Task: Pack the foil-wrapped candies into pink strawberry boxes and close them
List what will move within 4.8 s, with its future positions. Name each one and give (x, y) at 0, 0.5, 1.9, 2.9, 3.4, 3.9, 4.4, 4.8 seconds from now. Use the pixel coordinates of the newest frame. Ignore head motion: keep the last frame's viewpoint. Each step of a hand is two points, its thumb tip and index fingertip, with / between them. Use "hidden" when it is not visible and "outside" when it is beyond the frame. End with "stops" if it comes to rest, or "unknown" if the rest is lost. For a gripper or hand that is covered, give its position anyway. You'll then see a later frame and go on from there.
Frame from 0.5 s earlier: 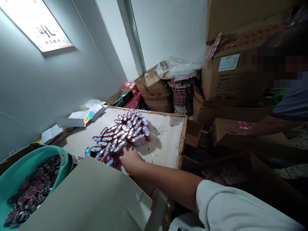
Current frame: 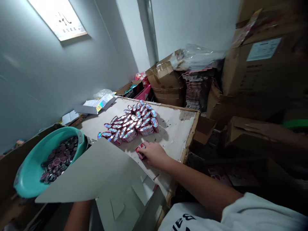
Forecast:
bunch of foil-wrapped candies: hidden (72, 218) hidden (100, 227) (100, 229) outside (121, 184) (117, 184)
bunch of foil-wrapped candies: (141, 151) (150, 157) (161, 159) (147, 155) (148, 156) (152, 158) (156, 162) (120, 178)
right hand: (145, 157)/(139, 151) (154, 161)/(149, 155) (173, 165)/(163, 160) (150, 162)/(145, 150) (150, 159)/(146, 149) (155, 165)/(148, 153) (160, 168)/(151, 156) (128, 186)/(112, 169)

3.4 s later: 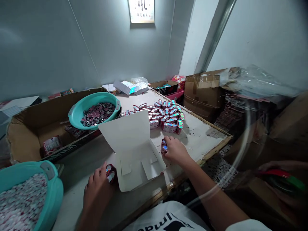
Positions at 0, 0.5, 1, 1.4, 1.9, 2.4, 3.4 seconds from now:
bunch of foil-wrapped candies: (110, 174) (102, 179) (137, 154) (133, 153) (132, 154) (128, 153) (127, 153)
bunch of foil-wrapped candies: (165, 147) (168, 150) (171, 155) (144, 147) (138, 142) (137, 150) (136, 149)
left hand: (111, 178)/(105, 164) (108, 179)/(98, 170) (140, 162)/(139, 146) (135, 160)/(133, 147) (136, 160)/(132, 147) (131, 160)/(126, 144) (128, 157)/(127, 146)
right hand: (166, 150)/(165, 140) (168, 157)/(166, 145) (172, 161)/(168, 148) (148, 157)/(142, 138) (140, 152)/(134, 134) (141, 157)/(135, 143) (140, 156)/(134, 143)

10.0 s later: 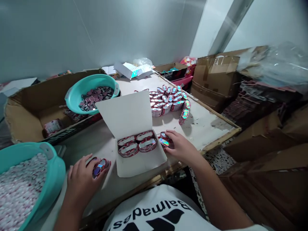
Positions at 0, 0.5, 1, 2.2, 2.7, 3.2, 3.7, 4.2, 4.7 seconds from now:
pink strawberry box: (137, 144) (137, 144) (137, 144) (137, 144) (138, 151) (139, 157) (140, 165) (143, 163) (140, 156)
bunch of foil-wrapped candies: (100, 167) (99, 167) (108, 162) hidden hidden hidden hidden hidden hidden
bunch of foil-wrapped candies: (165, 140) (166, 142) (176, 138) (147, 155) hidden hidden hidden hidden hidden
left hand: (104, 168)/(98, 162) (105, 165)/(91, 157) (117, 168)/(108, 145) unknown
right hand: (167, 148)/(163, 134) (167, 150)/(160, 133) (172, 151)/(165, 126) (152, 155)/(144, 148) (155, 138)/(154, 123) (150, 138)/(146, 131) (152, 138)/(147, 136) (149, 146)/(142, 139) (158, 172)/(150, 152)

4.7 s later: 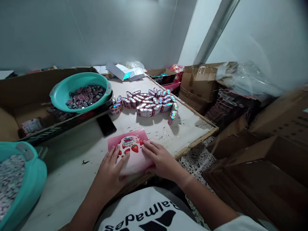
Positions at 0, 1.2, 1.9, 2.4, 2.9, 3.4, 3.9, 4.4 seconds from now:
pink strawberry box: (130, 153) (130, 150) (128, 151) (125, 151) (125, 150) (127, 150) (127, 149) (129, 148)
left hand: (121, 173)/(128, 153) (117, 171)/(118, 159) (117, 174)/(117, 159) (113, 167)/(112, 155) (117, 172)/(114, 164) (121, 171)/(117, 166) (127, 166)/(127, 162) (128, 169)/(129, 164)
right hand: (148, 169)/(140, 149) (154, 156)/(148, 148) (148, 159)/(147, 148) (151, 157)/(150, 150) (146, 159)/(147, 149) (151, 157)/(145, 152) (152, 157)/(147, 152) (153, 161)/(147, 155)

